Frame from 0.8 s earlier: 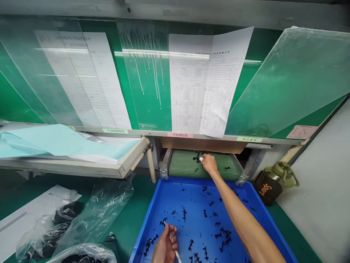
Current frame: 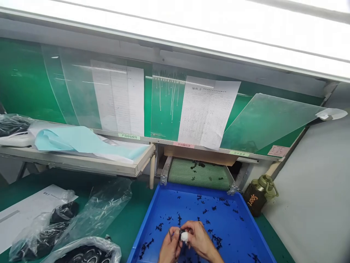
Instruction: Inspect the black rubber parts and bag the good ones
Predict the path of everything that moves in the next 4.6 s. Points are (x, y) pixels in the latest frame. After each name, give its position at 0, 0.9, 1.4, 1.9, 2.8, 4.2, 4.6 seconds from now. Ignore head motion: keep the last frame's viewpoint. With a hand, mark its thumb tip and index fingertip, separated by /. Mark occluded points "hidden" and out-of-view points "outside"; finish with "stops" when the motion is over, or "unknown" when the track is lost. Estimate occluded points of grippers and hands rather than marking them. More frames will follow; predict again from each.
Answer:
thin white trimming tool: hidden (165, 239) (181, 262) outside outside outside outside
small bunch of black rubber rings: (181, 235) (175, 232) (180, 233) (186, 239) (182, 238) (186, 248) (186, 242)
left hand: (179, 228)/(180, 235) (176, 225)/(175, 228) (181, 226)/(179, 227) (188, 237)/(188, 239) (183, 230)/(182, 238) (187, 237)/(188, 241) (187, 235)/(186, 244)
right hand: (184, 235)/(180, 235) (205, 167)/(204, 166) (204, 194)/(202, 189) (188, 231)/(188, 227) (199, 217)/(191, 215) (192, 250)/(188, 247) (190, 235)/(184, 241)

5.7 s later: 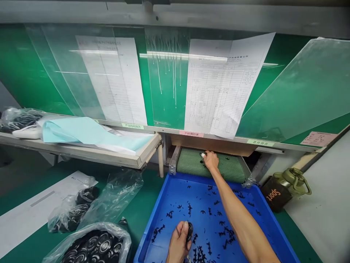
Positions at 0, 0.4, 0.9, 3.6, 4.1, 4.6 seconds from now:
thin white trimming tool: (188, 259) (188, 256) (189, 254) hidden hidden (241, 255)
left hand: (189, 221)/(187, 231) (185, 220)/(188, 224) (188, 224)/(188, 223) unknown
right hand: (206, 155)/(205, 152) (208, 158)/(206, 152) (218, 226)/(215, 215) (85, 257)/(91, 238) (174, 258)/(167, 243) (232, 243)/(223, 226)

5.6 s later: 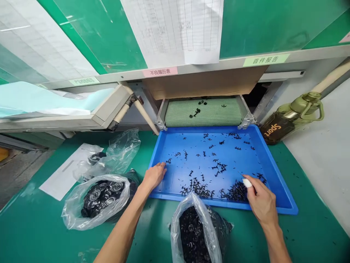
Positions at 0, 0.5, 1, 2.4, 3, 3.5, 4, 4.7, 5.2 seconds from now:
thin white trimming tool: (257, 191) (251, 188) (246, 184) (249, 186) (238, 245) outside (214, 239) (227, 189) (232, 188)
small black rubber part: hidden hidden hidden (208, 154) (197, 212) outside (192, 213) hidden hidden
small black rubber part: (197, 111) (197, 111) (197, 111) (197, 111) (197, 111) (197, 111) (197, 111) (197, 111) (200, 125)
left hand: (166, 169)/(167, 168) (188, 188)/(194, 185) (179, 183)/(181, 180) (212, 159)/(210, 151) (201, 223)/(199, 203) outside/(189, 260) (190, 223)/(189, 212) (187, 124)/(190, 123) (198, 112)/(198, 113)

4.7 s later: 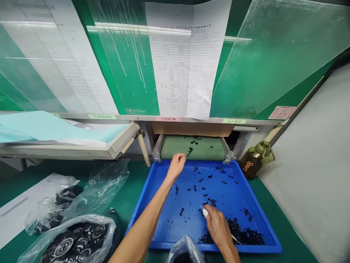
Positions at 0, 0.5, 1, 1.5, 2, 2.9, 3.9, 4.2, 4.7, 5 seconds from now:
thin white trimming tool: (221, 226) (225, 225) (218, 204) (217, 208) (209, 209) (216, 217) (227, 224) (225, 229) (223, 230) (222, 234)
small black rubber part: (191, 149) (193, 161) (198, 182) (195, 187) (196, 191) hidden hidden hidden hidden hidden
small black rubber part: hidden hidden hidden hidden (191, 144) (196, 142) (200, 201) (198, 208) (196, 211) (197, 212)
left hand: (184, 158)/(186, 157) (192, 148)/(192, 149) (202, 186)/(199, 181) (199, 190)/(196, 187) (194, 191)/(193, 189) (194, 141)/(193, 142) (198, 194)/(198, 189) (198, 200)/(198, 193) (194, 199)/(194, 198) (195, 201)/(193, 198)
right hand: (211, 213)/(203, 210) (215, 213)/(207, 210) (211, 194)/(203, 187) (207, 198)/(201, 190) (200, 197)/(195, 201) (208, 206)/(201, 205) (216, 210)/(206, 199) (211, 213)/(202, 203) (208, 214)/(199, 210) (207, 213)/(199, 209)

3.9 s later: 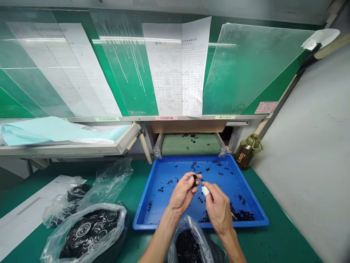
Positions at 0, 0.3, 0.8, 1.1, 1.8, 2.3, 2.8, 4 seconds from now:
thin white trimming tool: (218, 201) (216, 204) (215, 206) (214, 209) (217, 207) (217, 209) (217, 209) (221, 193)
small black rubber part: (195, 180) (193, 186) (192, 189) (192, 190) hidden hidden hidden hidden
small black rubber part: hidden hidden hidden hidden (195, 141) (196, 140) hidden (201, 173)
left hand: (194, 179)/(194, 175) (194, 183)/(194, 178) (191, 183)/(191, 184) (192, 185)/(191, 184) (189, 176)/(187, 175) (195, 142)/(196, 142) (196, 141)/(196, 142) (199, 172)/(201, 173)
right hand: (209, 191)/(201, 183) (205, 193)/(198, 187) (203, 194)/(196, 193) (202, 193)/(196, 192) (209, 195)/(203, 194) (210, 198)/(204, 196) (210, 197)/(203, 196) (211, 185)/(204, 177)

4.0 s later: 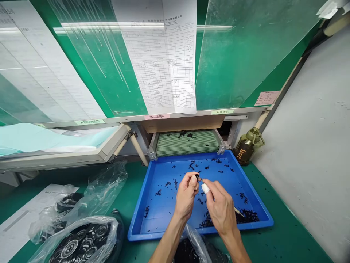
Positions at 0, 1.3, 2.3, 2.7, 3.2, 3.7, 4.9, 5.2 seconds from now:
thin white trimming tool: (221, 198) (216, 211) (223, 197) (229, 213) (228, 221) (217, 198) (209, 214) (231, 244)
small black rubber part: hidden hidden (196, 178) (195, 189) (191, 188) (188, 188) (191, 201) (175, 234)
left hand: (195, 176)/(198, 176) (171, 142)/(174, 149) (195, 176)/(197, 181) (194, 189)/(197, 194) (194, 193)/(195, 198) (187, 183)/(188, 190) (189, 194)/(188, 203) (172, 227)/(177, 235)
right hand: (209, 189)/(202, 180) (206, 197)/(200, 196) (213, 191)/(203, 183) (215, 205)/(202, 194) (210, 208)/(200, 199) (213, 190)/(206, 189) (197, 202)/(190, 199) (223, 219)/(214, 208)

